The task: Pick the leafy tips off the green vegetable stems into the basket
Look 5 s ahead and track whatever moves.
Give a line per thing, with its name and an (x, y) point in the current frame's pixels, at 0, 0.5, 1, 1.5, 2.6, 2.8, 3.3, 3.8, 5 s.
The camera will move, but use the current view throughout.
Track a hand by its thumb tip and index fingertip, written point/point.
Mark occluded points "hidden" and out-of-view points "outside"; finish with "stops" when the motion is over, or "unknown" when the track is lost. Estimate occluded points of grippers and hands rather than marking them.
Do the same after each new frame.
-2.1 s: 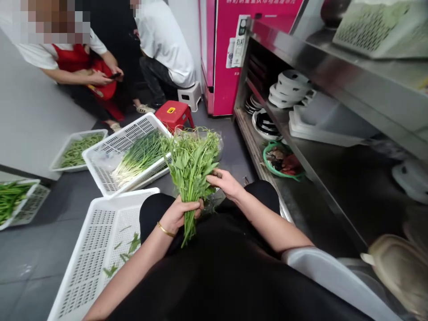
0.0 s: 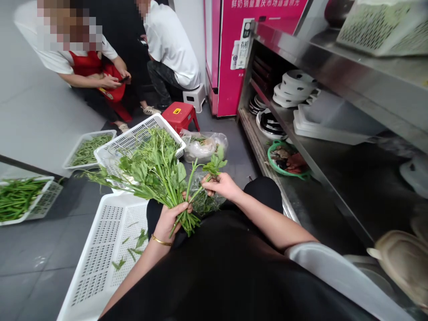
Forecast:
bunch of leafy green stems: (163, 178) (163, 177) (172, 187) (167, 185) (171, 179) (178, 181) (184, 172) (180, 172) (170, 171)
handful of leafy tips: (215, 164) (227, 166) hidden hidden hidden (233, 176) (253, 181) (208, 193) (200, 196)
left hand: (190, 204)/(186, 195) (190, 204)/(187, 195) (185, 210)/(185, 200) (182, 217)/(182, 206) (180, 212)/(184, 203) (187, 207)/(190, 202) (195, 206)/(194, 197) (190, 200)/(192, 196) (190, 202)/(187, 195)
right hand: (202, 185)/(203, 183) (208, 190)/(205, 186) (210, 194)/(214, 194) (205, 204)/(209, 207) (219, 172)/(219, 177) (204, 194)/(207, 193) (237, 155)/(241, 168) (195, 173)/(202, 177) (186, 185)/(193, 186)

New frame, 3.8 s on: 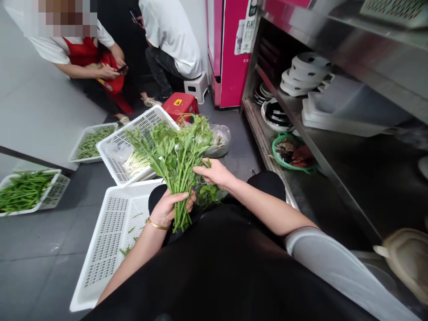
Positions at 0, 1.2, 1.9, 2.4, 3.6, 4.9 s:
bunch of leafy green stems: (179, 166) (168, 165) (149, 162) (148, 161) (177, 171) (187, 155)
handful of leafy tips: (208, 187) (199, 191) (237, 165) (250, 140) (218, 205) (211, 159)
left hand: (189, 194)/(191, 191) (189, 197)/(187, 189) (172, 187)/(168, 181) (173, 194)/(169, 186) (190, 200)/(187, 198) (208, 178)/(205, 176)
right hand: (194, 167)/(202, 171) (184, 180)/(192, 181) (227, 159)/(229, 160) (216, 151)/(206, 148) (200, 194)/(203, 196) (217, 135)/(214, 142)

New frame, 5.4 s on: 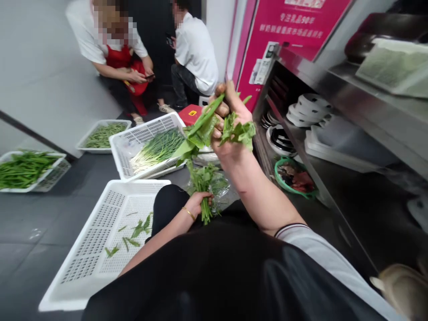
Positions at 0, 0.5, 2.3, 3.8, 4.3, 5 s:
bunch of leafy green stems: (202, 185) (189, 202) (201, 173) (200, 173) (193, 171) (200, 170)
handful of leafy tips: (219, 128) (203, 156) (118, 238) stops
left hand: (213, 193)/(211, 193) (198, 188)/(198, 187) (207, 192)/(206, 191) (207, 197)/(213, 186) (204, 199)/(207, 187) (209, 198)/(207, 192)
right hand: (239, 68)/(215, 99) (127, 116)/(130, 137) (132, 195)/(131, 176) (228, 161)/(228, 161) (234, 167)/(232, 168) (240, 164)/(243, 169)

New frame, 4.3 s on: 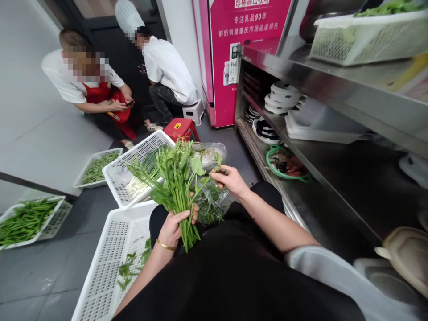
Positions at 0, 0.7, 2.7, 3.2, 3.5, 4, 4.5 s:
bunch of leafy green stems: (176, 187) (184, 183) (181, 183) (172, 185) stops
left hand: (191, 213)/(194, 199) (198, 209)/(196, 203) (193, 211)/(199, 204) (186, 203)/(188, 196) (190, 205)/(190, 198) (188, 210)/(189, 203) (190, 205)/(189, 198)
right hand: (211, 175)/(212, 175) (221, 169)/(225, 172) unknown

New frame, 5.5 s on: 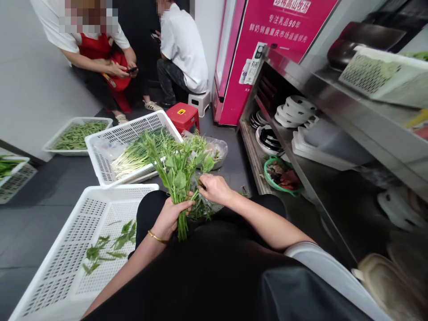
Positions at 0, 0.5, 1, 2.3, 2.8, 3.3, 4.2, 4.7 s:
bunch of leafy green stems: (179, 178) (168, 180) (178, 180) (187, 188) (190, 181) (193, 183) (194, 183) (182, 176)
thin green tendril sprig: (204, 171) (281, 134) hidden hidden hidden hidden hidden hidden
left hand: (195, 202)/(193, 195) (178, 207)/(180, 199) (185, 212)/(187, 204) (198, 211)/(202, 202) (192, 215)/(206, 205) (202, 213)/(205, 214) (206, 208)/(207, 204) (195, 202)/(196, 193)
right hand: (202, 184)/(203, 184) (280, 154)/(285, 162) (221, 160)/(217, 158) (193, 198)/(193, 197) (210, 191)/(213, 193) (203, 191)/(205, 192) (212, 181)/(212, 183) (242, 188)/(243, 193)

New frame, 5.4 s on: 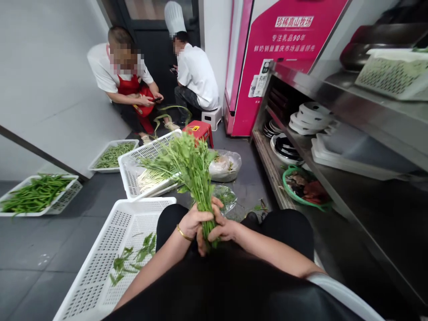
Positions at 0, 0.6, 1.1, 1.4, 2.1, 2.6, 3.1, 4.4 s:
bunch of leafy green stems: (196, 177) (210, 190) (212, 188) (210, 191) (216, 194) (208, 189) (208, 190) (216, 194)
left hand: (213, 216)/(219, 205) (219, 221)/(219, 215) (220, 221)/(220, 217) (217, 218)/(219, 218) (219, 221)/(222, 223) (217, 213)/(213, 218) (217, 217)/(213, 223) (218, 226)/(215, 228)
right hand: (204, 240)/(206, 239) (222, 189)/(223, 189) (240, 186)/(237, 186) (238, 187)/(238, 188) (248, 170)/(247, 171) (268, 185)/(267, 184) (228, 188)/(229, 188) (245, 180)/(244, 177)

